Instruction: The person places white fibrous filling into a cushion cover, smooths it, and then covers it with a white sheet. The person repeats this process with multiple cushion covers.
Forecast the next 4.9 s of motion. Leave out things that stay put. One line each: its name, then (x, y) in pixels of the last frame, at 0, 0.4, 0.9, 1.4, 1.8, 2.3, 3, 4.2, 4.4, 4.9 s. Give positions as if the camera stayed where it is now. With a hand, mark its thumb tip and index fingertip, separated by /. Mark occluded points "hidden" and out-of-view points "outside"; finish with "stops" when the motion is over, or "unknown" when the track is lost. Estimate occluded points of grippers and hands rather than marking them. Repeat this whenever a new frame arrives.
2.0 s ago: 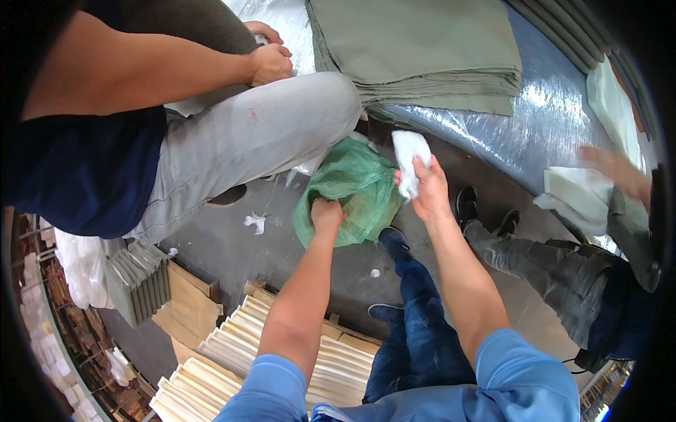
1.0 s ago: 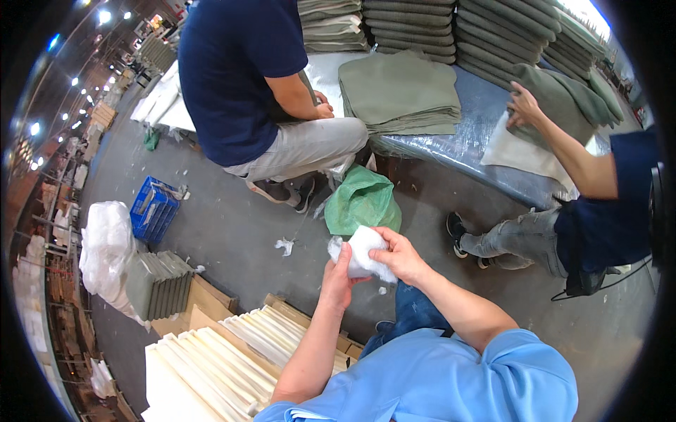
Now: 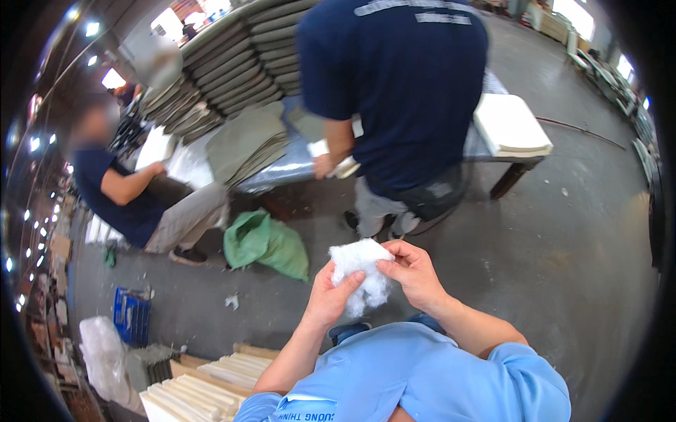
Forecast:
white fiber wad: (361, 269) (504, 241) (534, 193) (542, 154) (534, 129) (513, 111) (508, 113) (473, 101) stops
left hand: (362, 274)/(359, 255) (501, 237)/(499, 230) (529, 182)/(532, 186) (536, 143)/(537, 149) (540, 136)/(536, 136) (516, 117)/(511, 117) (513, 118)/(510, 120) (468, 89)/(461, 89) (456, 84)/(450, 83) (480, 120)/(472, 109)
right hand: (378, 264)/(376, 251) (515, 233)/(513, 228) (544, 191)/(544, 187) (549, 151)/(546, 149) (537, 123)/(535, 123) (521, 107)/(514, 104) (503, 103)/(503, 107) (479, 104)/(479, 109) (476, 107)/(477, 112) (479, 102)/(481, 105)

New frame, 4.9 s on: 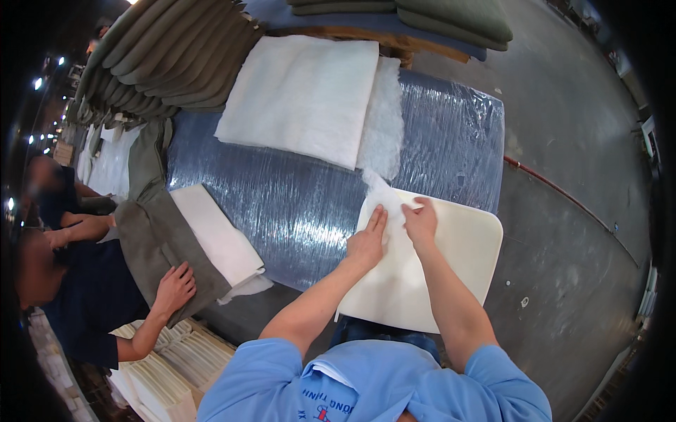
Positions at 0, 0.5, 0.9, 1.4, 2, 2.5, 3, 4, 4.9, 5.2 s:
white fiber wad: (387, 202) (376, 201) (379, 187) (375, 193) (378, 192) (384, 192) (385, 195) (386, 199) (384, 207) (384, 207)
small white fiber tuft: hidden hidden hidden hidden hidden hidden hidden hidden (355, 261) (356, 294)
left hand: (375, 242)/(383, 211) (360, 229)/(360, 212) (387, 203)/(389, 198) (395, 208)/(388, 198) (395, 208)/(379, 187) (395, 207)/(376, 185) (397, 211)/(362, 185) (380, 218)/(373, 187) (357, 251)/(357, 228) (365, 306)/(368, 265)
right hand: (406, 203)/(410, 207) (388, 206)/(386, 196) (392, 204)/(388, 195) (370, 190)/(379, 184) (370, 179)/(373, 173) (390, 139)/(386, 136) (379, 170)/(380, 168) (400, 215)/(389, 184) (362, 269)/(364, 254) (398, 279)/(397, 278)

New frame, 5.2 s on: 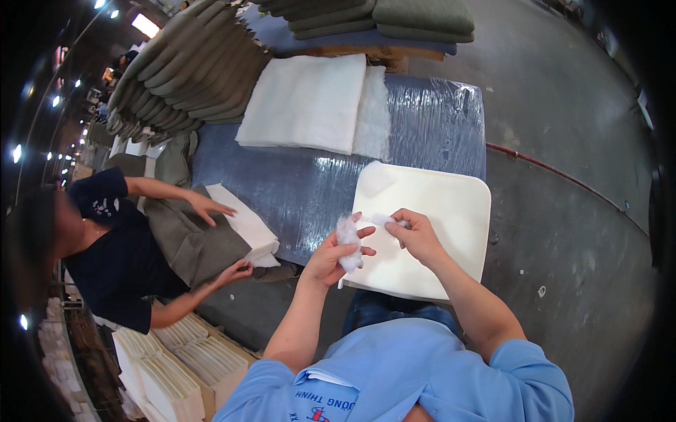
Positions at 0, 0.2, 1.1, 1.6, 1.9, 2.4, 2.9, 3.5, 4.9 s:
small white fiber tuft: (351, 241) (354, 248) (258, 388) (223, 374) (204, 339) (187, 295) (193, 260) (189, 255) hidden
left hand: (357, 248)/(360, 216) (358, 257)/(356, 222) (258, 385)/(255, 371) (223, 374)/(211, 364) (200, 359)/(193, 353) (170, 334)/(174, 330) (177, 285)/(180, 286) (167, 253)/(165, 248) (168, 263)/(162, 248)
right hand: (387, 226)/(387, 226) (378, 255)/(377, 236) (266, 391)/(240, 383) (221, 378)/(211, 375) (198, 364)/(192, 363) (187, 296)/(185, 293) (193, 261)/(194, 256) (189, 256)/(191, 254) (184, 242)/(185, 237)

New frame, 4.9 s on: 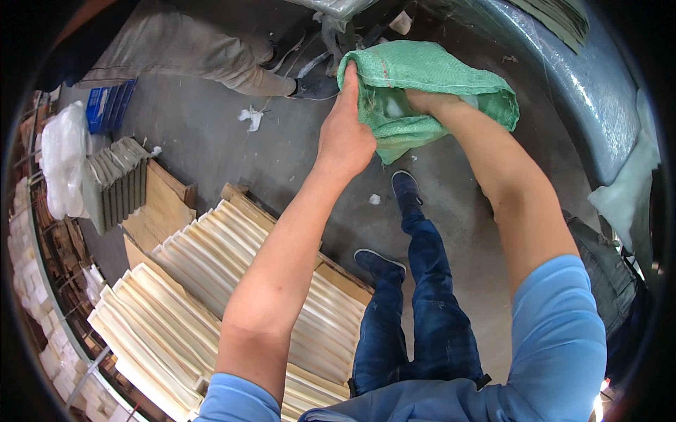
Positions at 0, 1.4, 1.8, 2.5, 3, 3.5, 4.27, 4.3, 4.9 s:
green woven sack: (423, 93) (416, 72) (416, 72) (403, 80) (396, 84) (399, 96) stops
white fiber strip: hidden (376, 134) (370, 158) (293, 232) (283, 281) (357, 398) (516, 420) (519, 421) (568, 403)
left hand: (356, 124)/(347, 60) (378, 110)/(382, 112) (386, 114)/(390, 126) (259, 219)/(279, 205) (267, 279)/(265, 252) (346, 401)/(354, 387) (515, 421)/(517, 415) (520, 420)/(521, 415) (571, 401)/(569, 400)
right hand: (397, 74)/(397, 62) (431, 142)/(429, 122) (392, 113)/(379, 105) (374, 85)/(370, 70) (413, 73)/(423, 59) (371, 407)/(366, 392) outside/(516, 421) (523, 421)/(521, 421) (571, 403)/(570, 402)

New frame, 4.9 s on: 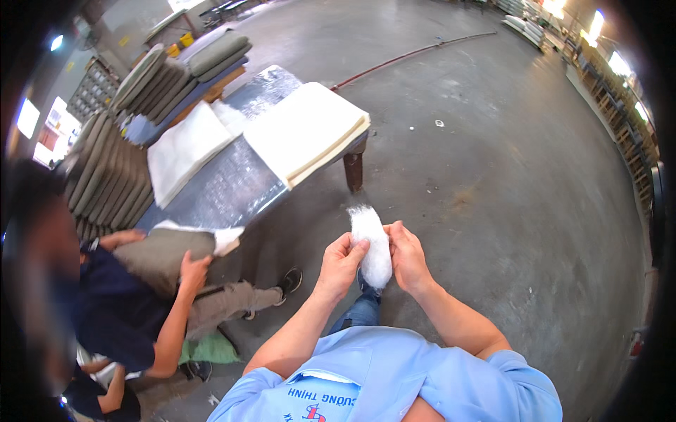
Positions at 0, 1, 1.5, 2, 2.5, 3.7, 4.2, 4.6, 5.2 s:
white fiber strip: (372, 246) (358, 100) (328, 91) (321, 94) (316, 93) stops
left hand: (367, 239)/(369, 244) (350, 92)/(357, 101) (318, 84)/(325, 90) (310, 88)/(316, 92) (306, 87)/(306, 91) (326, 98)/(314, 92) (329, 100)/(314, 95) (326, 101)/(312, 95) (327, 105)/(317, 99)
right hand: (388, 224)/(380, 231) (362, 92)/(361, 100) (330, 83)/(331, 89) (320, 85)/(322, 92) (316, 89)/(322, 95) (318, 91)/(319, 93) (317, 95)/(320, 97) (318, 93)/(318, 97) (313, 94)/(311, 96)

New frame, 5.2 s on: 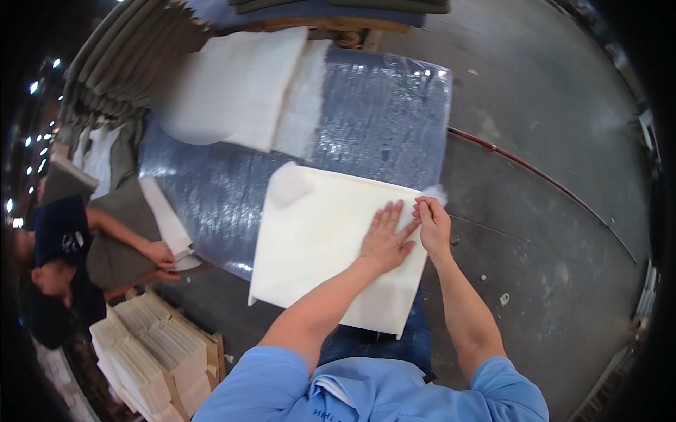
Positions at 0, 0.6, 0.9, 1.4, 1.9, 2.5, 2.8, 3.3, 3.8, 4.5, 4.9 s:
white fiber strip: (427, 199) (407, 210) (413, 208) (422, 203) (422, 200) (417, 204) (420, 204) (413, 209) (427, 203) (414, 206) (423, 220)
left hand: (412, 243)/(417, 216) (375, 245)/(370, 227) (396, 219)/(388, 213) (409, 220)/(412, 202) (418, 234)/(423, 206) (419, 233)/(428, 211) (415, 236)/(423, 213) (407, 243)/(411, 215) (419, 213)/(427, 196) (417, 182)/(402, 194) (433, 211)/(419, 194)
right hand: (420, 206)/(416, 203) (427, 216)/(433, 205) (427, 200)/(430, 201) (431, 201)/(431, 202) (441, 194)/(435, 198) (428, 187)/(424, 196) (443, 192)/(438, 184) (425, 208)/(417, 200) (451, 195)/(436, 194) (431, 205)/(412, 221) (443, 194)/(421, 216)

